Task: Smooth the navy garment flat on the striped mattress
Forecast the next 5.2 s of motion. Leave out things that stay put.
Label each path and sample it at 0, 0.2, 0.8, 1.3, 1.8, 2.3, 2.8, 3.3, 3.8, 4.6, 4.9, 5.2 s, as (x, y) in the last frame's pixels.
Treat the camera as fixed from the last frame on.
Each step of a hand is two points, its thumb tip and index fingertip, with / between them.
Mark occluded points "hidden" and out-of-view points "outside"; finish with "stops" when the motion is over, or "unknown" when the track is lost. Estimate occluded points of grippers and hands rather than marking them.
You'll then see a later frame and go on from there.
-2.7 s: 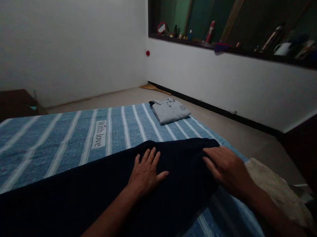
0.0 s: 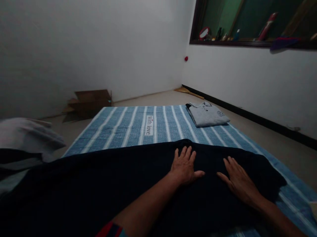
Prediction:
left hand: (206, 173)/(196, 152) (207, 174)/(196, 153) (185, 177)/(176, 156) (172, 178)/(167, 161) (169, 181)/(165, 163) (154, 184)/(146, 166) (153, 184)/(146, 167) (152, 184)/(145, 166) (144, 183)/(135, 167) (126, 181)/(113, 170) (126, 181)/(113, 170) unknown
right hand: (218, 174)/(225, 161) (207, 168)/(209, 155) (189, 166)/(192, 152) stops

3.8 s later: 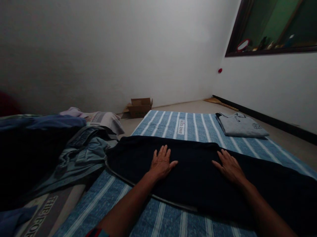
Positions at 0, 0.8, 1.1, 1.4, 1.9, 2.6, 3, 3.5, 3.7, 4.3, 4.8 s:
left hand: (177, 161)/(171, 150) (165, 156)/(156, 149) (165, 156)/(156, 149) unknown

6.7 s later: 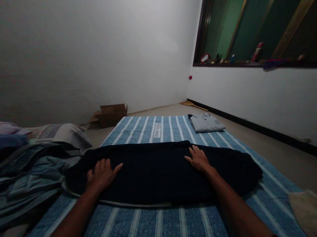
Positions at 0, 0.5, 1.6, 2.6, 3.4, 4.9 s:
navy trousers: (169, 173) (169, 173) (169, 173) (169, 173) (177, 164) (176, 161)
left hand: (120, 165)/(109, 162) (122, 163)/(111, 162) (156, 186)/(156, 171) (210, 178)/(207, 167) (235, 163)/(226, 152) unknown
right hand: (185, 156)/(190, 148) (178, 178)/(182, 164) (190, 171)/(194, 159) (256, 167)/(267, 163) (258, 174)/(262, 168) (238, 148)/(235, 147)

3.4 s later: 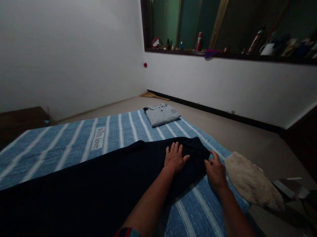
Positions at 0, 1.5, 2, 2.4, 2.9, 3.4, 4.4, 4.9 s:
navy trousers: (121, 188) (123, 184) (123, 179) (126, 172) (129, 169) stops
right hand: (207, 160)/(209, 151) (190, 139)/(188, 139) (190, 140)/(188, 140) (190, 139)/(187, 139) (189, 140)/(186, 139) (189, 140)/(186, 142) (208, 134)/(207, 136) (196, 133)/(193, 136)

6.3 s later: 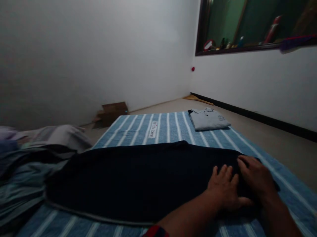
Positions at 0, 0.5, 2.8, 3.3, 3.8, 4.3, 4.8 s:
navy trousers: (161, 182) (161, 182) (167, 182) (167, 182) (162, 181) (162, 184) (171, 178)
left hand: (258, 202)/(239, 175) (245, 206)/(229, 178) (65, 174)/(55, 183) (56, 166)/(54, 171) (55, 142)/(63, 141) (105, 125)/(108, 130) (197, 206)/(192, 190)
right hand: (239, 160)/(236, 158) (222, 168)/(221, 165) (159, 181)/(161, 166) (149, 163)/(156, 151) (129, 232)/(139, 200) (141, 190)/(144, 174) (186, 169)/(185, 177)

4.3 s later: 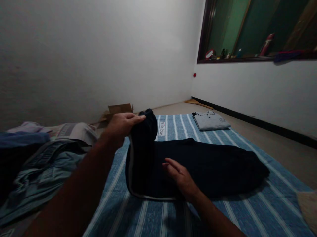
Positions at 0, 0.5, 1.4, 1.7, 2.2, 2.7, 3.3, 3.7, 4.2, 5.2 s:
navy trousers: (177, 168) (182, 166) (183, 170) (184, 171) (180, 172) (173, 172) (175, 170) (178, 171) stops
left hand: (146, 117)/(143, 122) (208, 182)/(202, 172) (202, 223)/(198, 220) (196, 228)/(194, 225) (173, 202)/(176, 195) (135, 183)/(133, 177) (133, 195)/(135, 186) (130, 196)/(136, 191) (131, 190)/(138, 189) (126, 188)/(131, 191)
right hand: (168, 166)/(164, 159) (198, 155)/(196, 163) (193, 162)/(193, 156) (191, 157)/(191, 151) (160, 141)/(162, 136) (99, 142)/(107, 138) (158, 197)/(160, 194) (173, 197)/(168, 201) (176, 191)/(171, 195) (173, 199)/(170, 202)

